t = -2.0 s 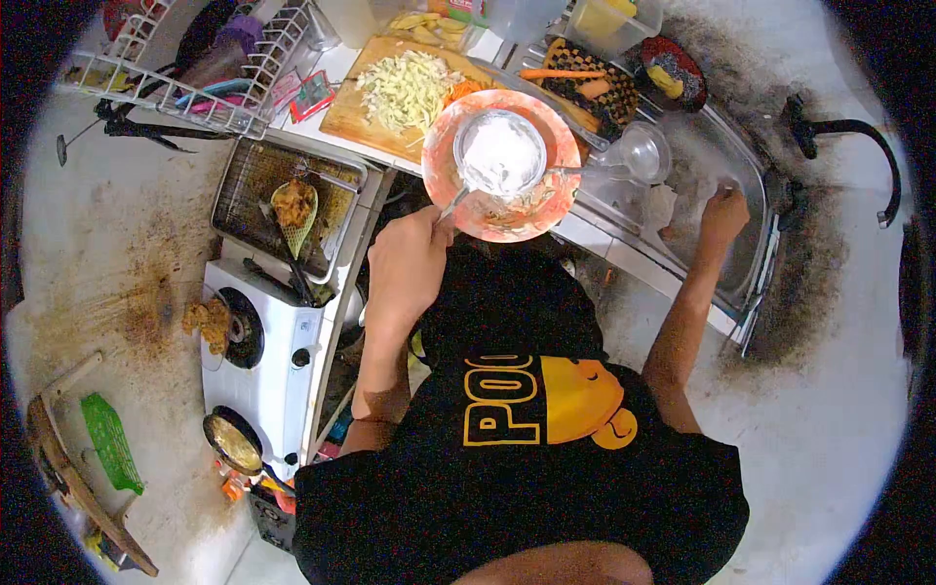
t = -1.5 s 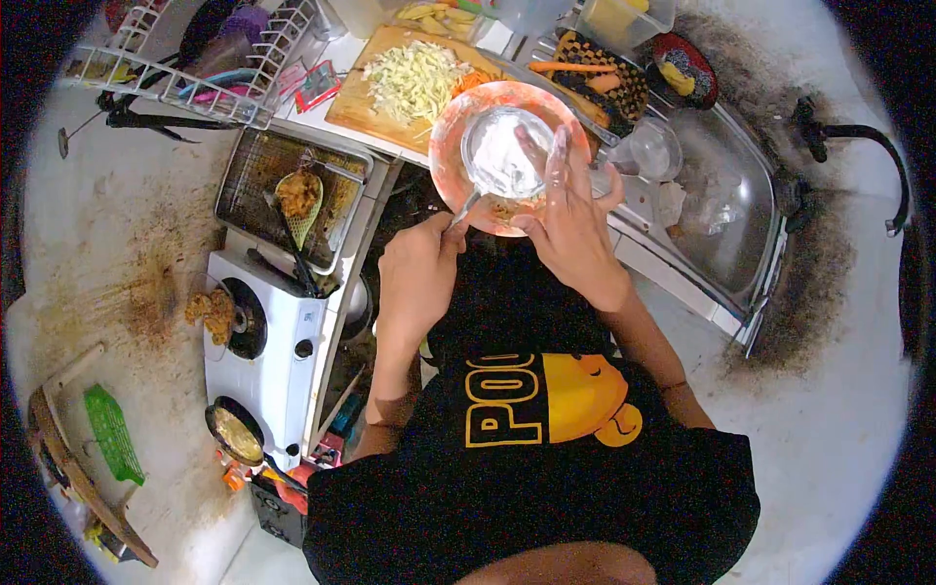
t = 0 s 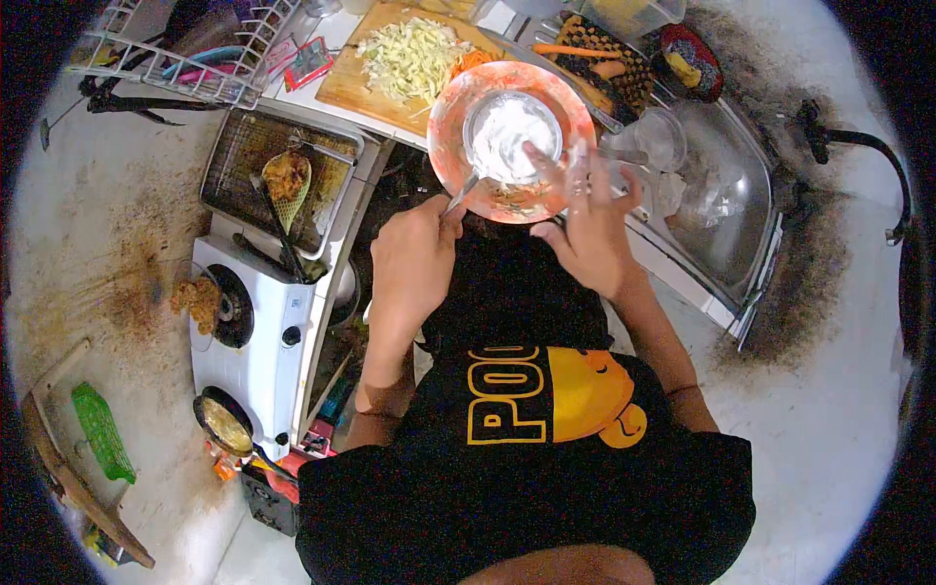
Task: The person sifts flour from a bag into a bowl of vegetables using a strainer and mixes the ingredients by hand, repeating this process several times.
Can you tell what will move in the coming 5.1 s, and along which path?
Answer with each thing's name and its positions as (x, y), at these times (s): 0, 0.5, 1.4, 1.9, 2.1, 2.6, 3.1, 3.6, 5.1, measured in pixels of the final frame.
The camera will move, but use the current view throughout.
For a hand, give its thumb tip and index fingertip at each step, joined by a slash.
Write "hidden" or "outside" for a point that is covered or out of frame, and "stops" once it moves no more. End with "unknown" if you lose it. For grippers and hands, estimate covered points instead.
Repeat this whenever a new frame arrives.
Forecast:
small metal mesh strainer: (512, 137) (515, 140) (510, 142) (511, 150) (515, 151) (518, 153) (513, 158) (516, 168) (776, 190)
left hand: (457, 210)/(447, 224) (464, 213)/(455, 224) (456, 218)/(449, 234) (459, 227)/(450, 235) (461, 227)/(450, 237) (461, 228)/(450, 238) (457, 231)/(447, 239) (462, 239)/(449, 248) (758, 175)/(741, 163)
right hand: (531, 229)/(567, 146) (523, 233)/(549, 154) (534, 214)/(564, 138) (498, 237)/(525, 144) (504, 222)/(537, 133) (505, 240)/(527, 152) (542, 211)/(557, 151) (572, 136)/(577, 121) (773, 224)/(777, 200)

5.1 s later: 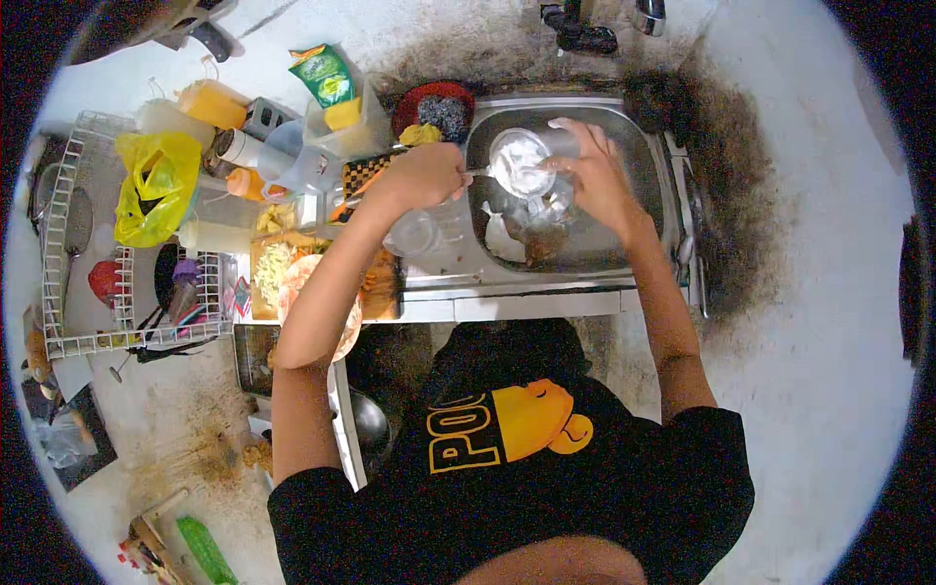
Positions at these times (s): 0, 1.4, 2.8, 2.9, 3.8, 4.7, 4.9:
small metal mesh strainer: (521, 162) (527, 175) (524, 173) (528, 174) (517, 196) (515, 189) (510, 187)
left hand: (470, 182)/(449, 191) (477, 191)/(469, 192) (480, 191)/(459, 192) (478, 192)/(457, 192) (515, 262)/(516, 274) (507, 257)/(510, 266) (506, 254)/(508, 265)
right hand: (576, 185)/(544, 163) (585, 195)/(554, 184) (572, 188)/(561, 183) (568, 186)/(563, 182) (534, 251)/(537, 184) (527, 251)/(548, 183) (527, 256)/(546, 188)

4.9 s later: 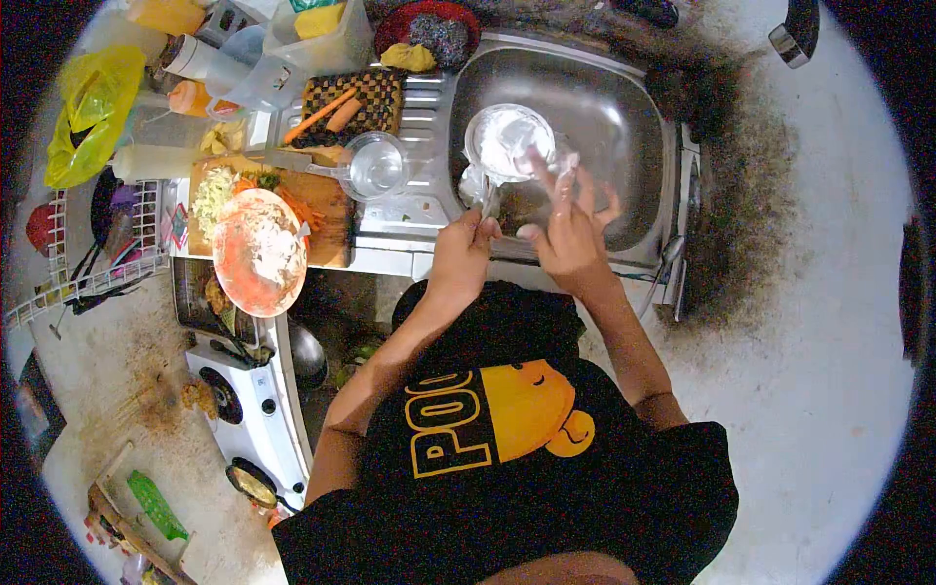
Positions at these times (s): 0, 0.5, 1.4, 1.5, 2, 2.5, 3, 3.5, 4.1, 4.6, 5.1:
small metal mesh strainer: (510, 142) (508, 145) (510, 150) (512, 149) (499, 147) (254, 209) (230, 261) (226, 273) (189, 267) (319, 230) (439, 243)
left hand: (490, 221)/(488, 233) (487, 224)/(489, 234) (492, 230)/(490, 239) (494, 226)/(493, 233) (478, 228)/(481, 240) (271, 315)/(282, 318) (236, 318)/(235, 316) (220, 320)/(222, 318) (208, 322)/(224, 322) (298, 315)/(322, 321) (395, 304)/(409, 314)
right hand: (515, 230)/(558, 157) (514, 234)/(550, 158) (540, 222)/(558, 149) (543, 210)/(563, 140) (550, 178)/(588, 99) (355, 154)/(351, 159) (258, 253)/(221, 257) (224, 258)/(191, 259) (238, 250)/(234, 234) (509, 176)/(515, 165) (487, 202)/(497, 185)

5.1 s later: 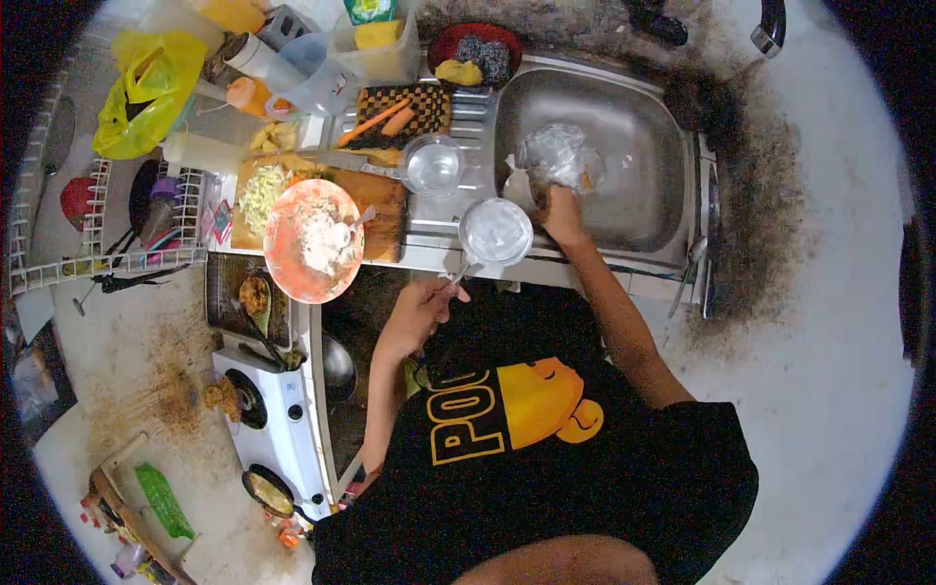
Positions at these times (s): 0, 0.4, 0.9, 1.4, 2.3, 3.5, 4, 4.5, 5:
small metal mesh strainer: (494, 233) (496, 230) (564, 207) (592, 118) (586, 165) (570, 160) (566, 170) (564, 159) (571, 163)
small plastic bag of flour: (519, 186) (532, 181) (616, 159) (654, 157) (612, 130) (601, 142) (602, 150) (582, 147) (584, 150)
left hand: (452, 288)/(463, 300) (458, 287)/(473, 293) (516, 249)/(524, 265) (569, 169)/(575, 176) (548, 205)/(562, 214) (544, 200)/(551, 208) stops
right hand: (529, 208)/(538, 192) (542, 207)/(546, 195) (629, 179)/(631, 151) (666, 174)/(669, 160) (619, 156)/(621, 146) (609, 162)/(598, 110) (611, 157)/(612, 146) (596, 168)/(591, 137) (587, 144)/(587, 147)

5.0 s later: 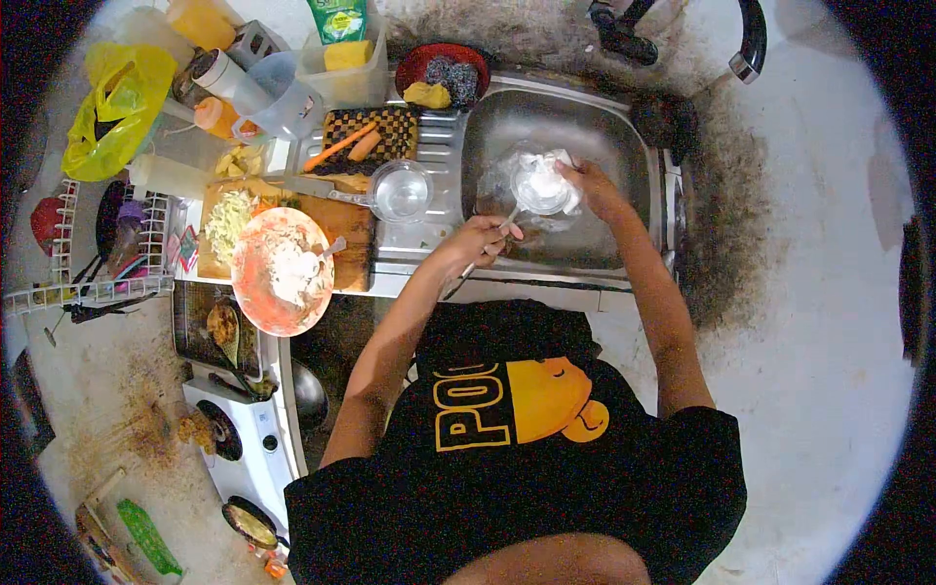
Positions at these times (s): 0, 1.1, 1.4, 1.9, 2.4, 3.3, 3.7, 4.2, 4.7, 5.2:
small metal mesh strainer: (540, 186) (542, 185) (541, 185) (537, 184) (537, 189) (535, 200) (520, 204) (475, 224) (260, 284) (250, 286)
small plastic bag of flour: (553, 173) (553, 157) (555, 157) (556, 162) (575, 179) (588, 196) (583, 204) (539, 223) (261, 364) (261, 364)
left hand: (510, 228)/(519, 237) (513, 229)/(522, 237) (511, 231)/(522, 240) (508, 231)/(521, 239) (509, 235)/(520, 242) (505, 257)/(519, 258) (488, 263)/(502, 264) (441, 308)/(460, 302) (290, 350)/(302, 338) (275, 344)/(287, 335)
right hand: (555, 166)/(554, 168) (547, 155)/(556, 138) (550, 161)/(557, 145) (557, 162)/(560, 150) (557, 171)/(562, 156) (563, 176)/(573, 158) (577, 182)/(580, 166) (535, 206)/(536, 191) (327, 262)/(297, 207) (281, 311)/(244, 287)

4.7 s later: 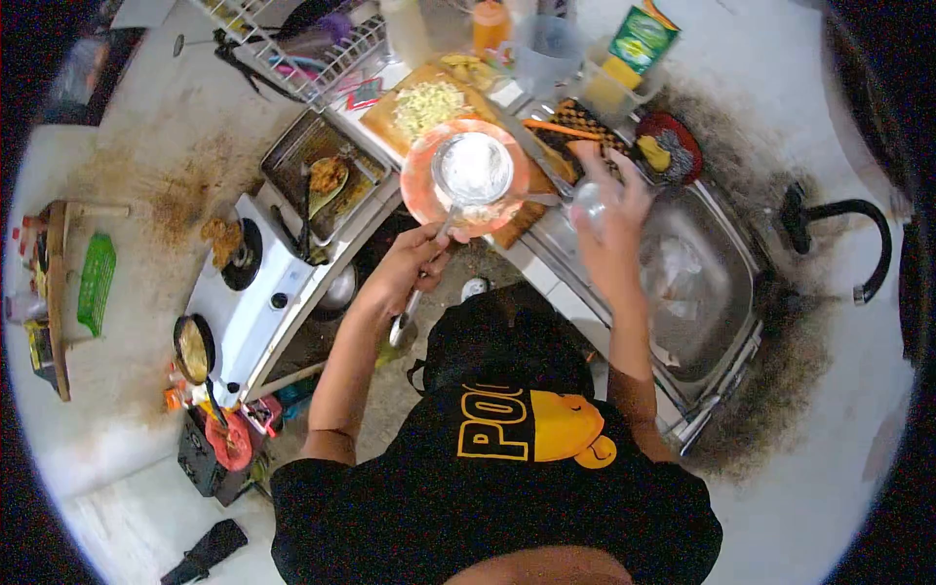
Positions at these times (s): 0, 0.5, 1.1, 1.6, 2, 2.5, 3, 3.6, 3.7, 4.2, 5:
small metal mesh strainer: (472, 170) (450, 164) (451, 161) (455, 159) (460, 164) (456, 163) (452, 160) (452, 161) (452, 162) (457, 165) (449, 169)
left hand: (449, 240)/(463, 240) (426, 225)/(443, 227) (420, 220)/(437, 218) (421, 219)/(437, 222) (421, 224)/(440, 225) (419, 225)/(434, 223) (417, 219)/(432, 223) (413, 215)/(430, 217) (410, 215)/(428, 217) (414, 215)/(427, 218) (408, 228)/(426, 227)
right hand: (565, 205)/(588, 152) (457, 205)/(447, 160) (465, 190)/(452, 158) (456, 181)/(456, 165) (454, 171)/(460, 160) (460, 170)/(460, 157) (450, 185)/(447, 172) (566, 147)/(573, 140) (657, 192)/(668, 193) (685, 269)/(693, 284) (450, 192)/(446, 178)

